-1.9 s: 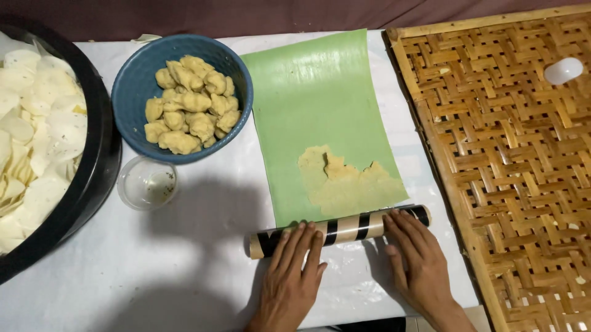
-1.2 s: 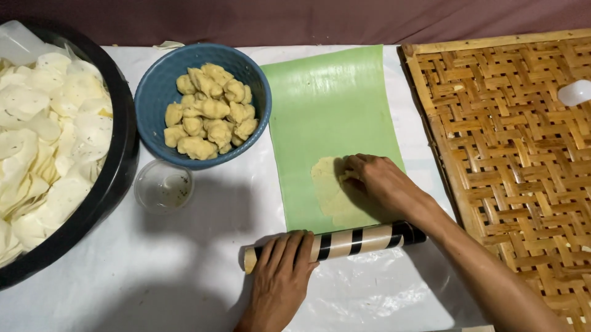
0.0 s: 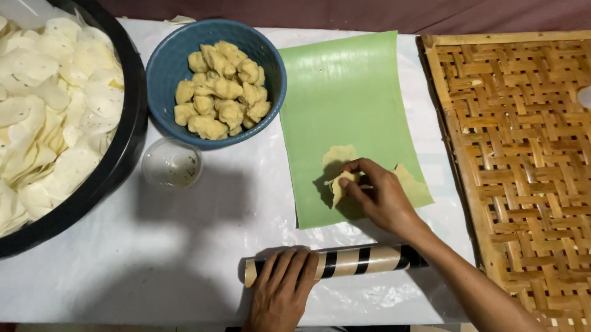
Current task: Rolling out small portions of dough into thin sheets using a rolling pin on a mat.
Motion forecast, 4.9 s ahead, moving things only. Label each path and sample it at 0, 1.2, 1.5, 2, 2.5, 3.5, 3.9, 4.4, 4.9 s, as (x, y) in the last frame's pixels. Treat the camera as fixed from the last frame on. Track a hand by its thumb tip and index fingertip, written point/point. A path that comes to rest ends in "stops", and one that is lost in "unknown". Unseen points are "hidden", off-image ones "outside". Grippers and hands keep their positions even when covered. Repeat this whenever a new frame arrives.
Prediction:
black-striped rolling pin: (335, 263) (323, 207) (322, 207) (325, 210) (329, 220) (338, 224) (342, 242) (337, 206) (341, 208)
left hand: (309, 266)/(316, 252) (305, 223)/(301, 192) (318, 220)/(299, 186) (314, 214)/(301, 184) (316, 227)/(302, 196) (326, 238)/(308, 204) (300, 253)/(314, 232) (315, 202)/(291, 175) (320, 206)/(300, 180)
right hand: (345, 178)/(345, 169) (350, 186)/(361, 188) (356, 186)/(352, 160) (357, 194)/(354, 156) (357, 200)/(356, 165) (373, 225)/(373, 191) (388, 248)/(387, 224) (368, 176)/(362, 143) (372, 182)/(370, 148)

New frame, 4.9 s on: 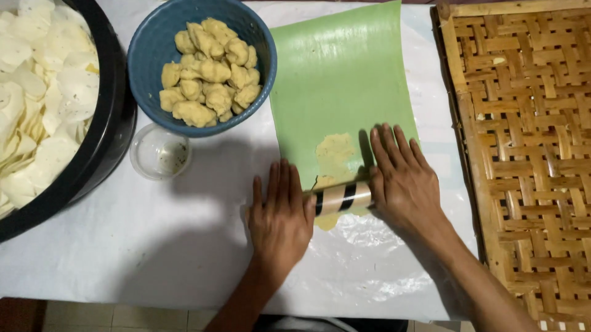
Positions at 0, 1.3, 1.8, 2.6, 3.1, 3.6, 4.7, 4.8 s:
black-striped rolling pin: (339, 198) (351, 195) (365, 245) (324, 278) (329, 278) (329, 278) (324, 202) (329, 193)
flattened dough sheet: (347, 178) (347, 178) (347, 178) (350, 200) (338, 195) (329, 190) stops
left hand: (315, 197)/(294, 169) (334, 206)/(310, 174) (337, 274)/(322, 248) (300, 287)/(289, 261) (300, 283)/(289, 259) (298, 285)/(288, 258) (305, 221)/(288, 192) (309, 211)/(288, 184)
right hand: (374, 170)/(373, 133) (387, 178)/(390, 142) (408, 258)/(411, 230) (343, 228)/(357, 231) (329, 220)/(333, 231) (324, 255)/(332, 246) (355, 190)/(371, 189) (354, 175)/(367, 176)

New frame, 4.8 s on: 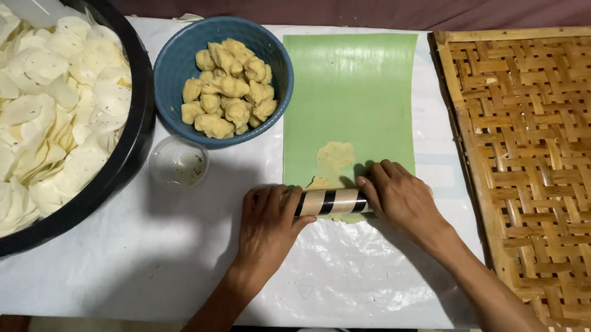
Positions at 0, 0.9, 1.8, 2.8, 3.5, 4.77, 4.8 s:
black-striped rolling pin: (336, 201) (338, 215) (348, 210) (338, 260) (268, 171) (257, 167) (257, 166)
flattened dough sheet: (339, 184) (339, 184) (339, 184) (339, 184) (363, 199) (372, 189) (372, 188)
left hand: (317, 219)/(298, 192) (311, 221)/(295, 185) (305, 221)/(301, 204) (307, 274)/(296, 249) (288, 225)/(288, 216) (301, 216)/(300, 211) (301, 216)/(301, 211)
right hand: (360, 183)/(371, 184) (366, 220)/(374, 183) (384, 227)/(378, 201) (422, 244)/(417, 227) (426, 206)/(418, 206) (379, 209)/(364, 224) (377, 209)/(364, 224)

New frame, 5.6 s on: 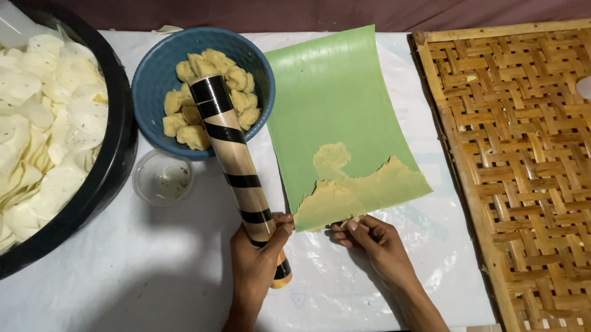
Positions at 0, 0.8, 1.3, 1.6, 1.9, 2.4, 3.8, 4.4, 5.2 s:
black-striped rolling pin: (242, 180) (257, 180) (266, 190) (301, 192) (314, 212) (318, 217) (320, 211) (291, 206) (299, 204)
green mat: (337, 128) (330, 126) (320, 130) stops
flattened dough sheet: (355, 194) (349, 191) (340, 191) stops
left hand: (289, 226)/(289, 220) (297, 229)/(298, 221) (295, 241)/(287, 221) (296, 240)/(269, 226) (302, 233)/(285, 205) (302, 213)/(287, 180) (285, 255)/(294, 246) (267, 252)/(277, 242) (280, 248)/(272, 224)
right hand: (348, 223)/(339, 229) (327, 244)/(322, 245) (312, 223)/(316, 215) (318, 234)/(304, 213) (334, 243)/(322, 222) (324, 197)/(328, 159) (326, 260)/(326, 241) (313, 244)/(308, 239) (310, 224)/(312, 224)

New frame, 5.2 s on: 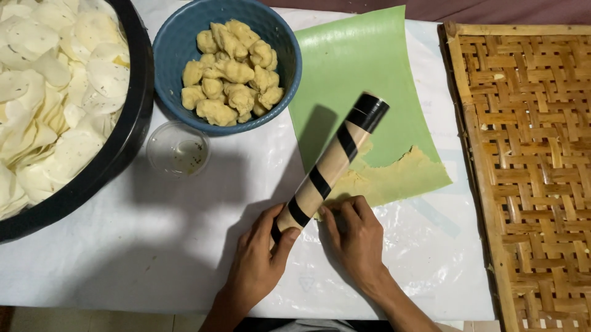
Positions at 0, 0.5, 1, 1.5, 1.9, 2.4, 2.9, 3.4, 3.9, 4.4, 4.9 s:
black-striped rolling pin: (316, 187) (338, 211) (342, 210) (342, 247) (348, 208) (348, 234) (349, 244) (350, 242) (362, 210) (355, 218) (349, 244)
left hand: (294, 229)/(285, 204) (313, 228)/(308, 198) (322, 225)/(310, 185) (296, 252)/(309, 231) (317, 223)/(312, 193) (319, 274)/(319, 237) (308, 260)/(316, 251) (308, 254)/(316, 246) (308, 215)/(324, 197) (326, 239)/(317, 203) (326, 263)/(318, 243)
right hand: (326, 208)/(327, 208) (345, 194)/(354, 162) (350, 202)/(362, 164) (359, 255)/(358, 227) (353, 219)/(354, 185) (364, 253)/(365, 225) (335, 252)/(333, 240) (331, 217)/(323, 206) (359, 198)/(362, 184) (361, 213)/(370, 175) (410, 232)/(405, 210)

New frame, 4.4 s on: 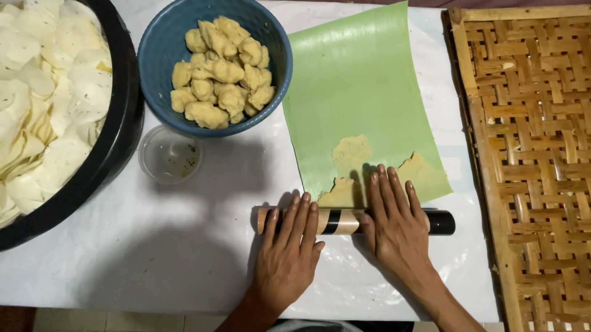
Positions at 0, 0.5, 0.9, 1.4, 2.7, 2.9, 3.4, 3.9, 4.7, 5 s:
black-striped rolling pin: (356, 221) (349, 248) (339, 276) (288, 277) (298, 261) (320, 261) (369, 258) (359, 227) (375, 214) (376, 189)
green mat: (356, 111) (356, 111) (361, 120) (363, 123) (363, 123) (363, 123) (340, 145) (339, 151) stops
flattened dough sheet: (364, 189) (364, 189) (363, 202) (361, 204) (361, 204) (361, 204) (348, 214) (347, 235) stops
left hand: (326, 243)/(316, 206) (326, 267)/(317, 248) (296, 276)/(295, 258) (265, 284)/(250, 257) (279, 270)/(260, 243) (294, 269)/(273, 239) (339, 261)/(325, 231) (342, 235)/(340, 204) (363, 203)/(357, 165) (370, 158)/(359, 122)
right hand: (362, 216)/(371, 176) (415, 235)/(410, 212) (425, 210)/(443, 189) (313, 231)/(303, 227) (422, 193)/(417, 165) (420, 129)/(420, 112) (386, 58)/(383, 41) (394, 195)/(402, 156) (387, 205)/(401, 169) (393, 155)/(404, 126)

